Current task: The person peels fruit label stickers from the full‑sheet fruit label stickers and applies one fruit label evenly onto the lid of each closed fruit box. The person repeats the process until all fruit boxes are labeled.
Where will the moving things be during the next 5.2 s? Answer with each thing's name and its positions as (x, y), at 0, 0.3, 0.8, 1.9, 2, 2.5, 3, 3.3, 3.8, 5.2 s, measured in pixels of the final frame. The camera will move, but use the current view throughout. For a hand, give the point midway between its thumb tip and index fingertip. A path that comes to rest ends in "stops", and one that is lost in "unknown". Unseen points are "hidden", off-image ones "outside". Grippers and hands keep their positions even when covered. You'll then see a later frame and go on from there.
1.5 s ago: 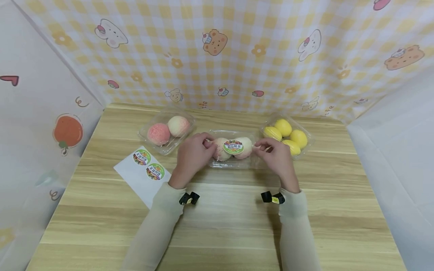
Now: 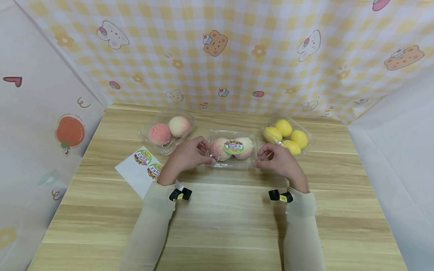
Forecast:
clear plastic box of two pale peaches: (233, 149) (233, 148) (232, 147) (232, 144) (232, 143) (231, 141) (231, 139) (231, 138) (230, 135) (229, 128)
oval fruit label sticker: (233, 147) (233, 146) (233, 145) (232, 141) (232, 141) (232, 138) (232, 136) (232, 135) (232, 132) (230, 124)
left hand: (209, 157) (209, 156) (209, 154) (209, 150) (209, 149) (209, 147) (208, 146) (207, 146) (207, 144) (209, 140)
right hand: (255, 161) (255, 161) (255, 160) (254, 158) (254, 157) (253, 156) (252, 154) (251, 153) (252, 150) (248, 145)

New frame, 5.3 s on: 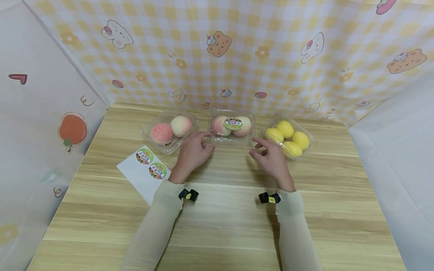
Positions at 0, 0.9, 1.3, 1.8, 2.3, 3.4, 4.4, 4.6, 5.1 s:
left hand: (211, 140) (211, 139) (210, 137) (212, 138) (178, 142) (150, 148) (143, 146) (142, 147) (140, 148)
right hand: (250, 146) (249, 145) (250, 144) (242, 144) (221, 139) (196, 117) (194, 129) (194, 131) (195, 139)

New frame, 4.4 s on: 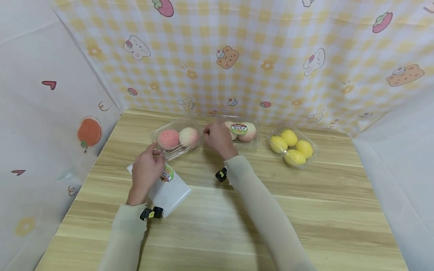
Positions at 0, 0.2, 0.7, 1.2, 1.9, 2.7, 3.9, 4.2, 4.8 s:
clear plastic box with a pink and a pale peach: (178, 139) (178, 141) (180, 144) (182, 146) (189, 153) (197, 160) (227, 166) (233, 167) (235, 168)
left hand: (154, 149) (153, 149) (151, 151) (151, 152) (157, 154) (167, 159) (201, 166) (207, 168) (200, 168)
right hand: (201, 134) (202, 136) (203, 144) (204, 153) (207, 166) (216, 175) (249, 181) (255, 181) (259, 182)

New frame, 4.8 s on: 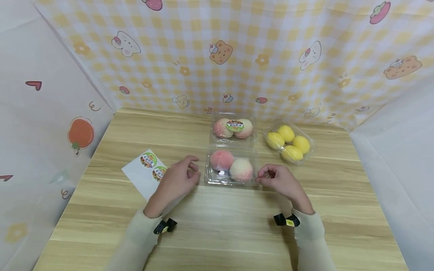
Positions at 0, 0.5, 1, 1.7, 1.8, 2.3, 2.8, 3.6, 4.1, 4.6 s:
white sheet of fruit label stickers: (152, 181) (152, 181) (156, 184) (156, 182) (158, 182) (172, 173) (182, 170) (217, 180) (229, 178) (227, 174)
oval fruit label sticker: (149, 160) (149, 160) (149, 160) (150, 158) (152, 157) (165, 151) (185, 154) (223, 164) (235, 163) (236, 163)
left hand: (195, 167) (146, 165) (136, 167) (139, 166) (141, 165) (158, 158) (178, 163) (215, 171) (228, 168) (230, 166)
right hand: (256, 180) (256, 180) (256, 181) (256, 180) (256, 180) (256, 181) (256, 180) (262, 166) (240, 154) (234, 155)

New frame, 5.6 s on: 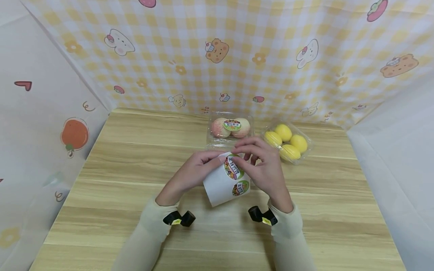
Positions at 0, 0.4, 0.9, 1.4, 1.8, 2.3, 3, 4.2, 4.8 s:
white sheet of fruit label stickers: (226, 179) (224, 178) (223, 177) (217, 174) (217, 173) (215, 172) (211, 174) (186, 178) (165, 179)
oval fruit label sticker: (234, 167) (233, 169) (231, 169) (228, 167) (227, 164) (227, 160) (227, 159) (232, 157) (232, 157)
left hand: (225, 159) (224, 158) (224, 159) (220, 158) (216, 155) (211, 153) (201, 155) (168, 163) (138, 163)
right hand: (230, 156) (231, 157) (230, 158) (231, 159) (233, 158) (234, 159) (236, 157) (239, 157) (242, 154)

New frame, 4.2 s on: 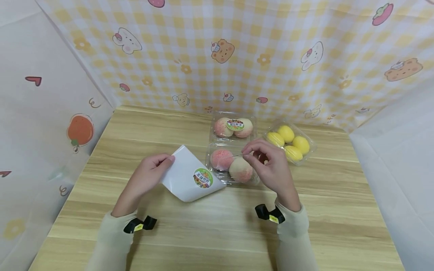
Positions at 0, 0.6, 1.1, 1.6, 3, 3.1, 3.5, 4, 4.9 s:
white sheet of fruit label stickers: (190, 175) (168, 176) (157, 174) stops
left hand: (172, 160) (142, 160) (126, 162) (123, 163) (214, 148) (218, 148) (224, 152) stops

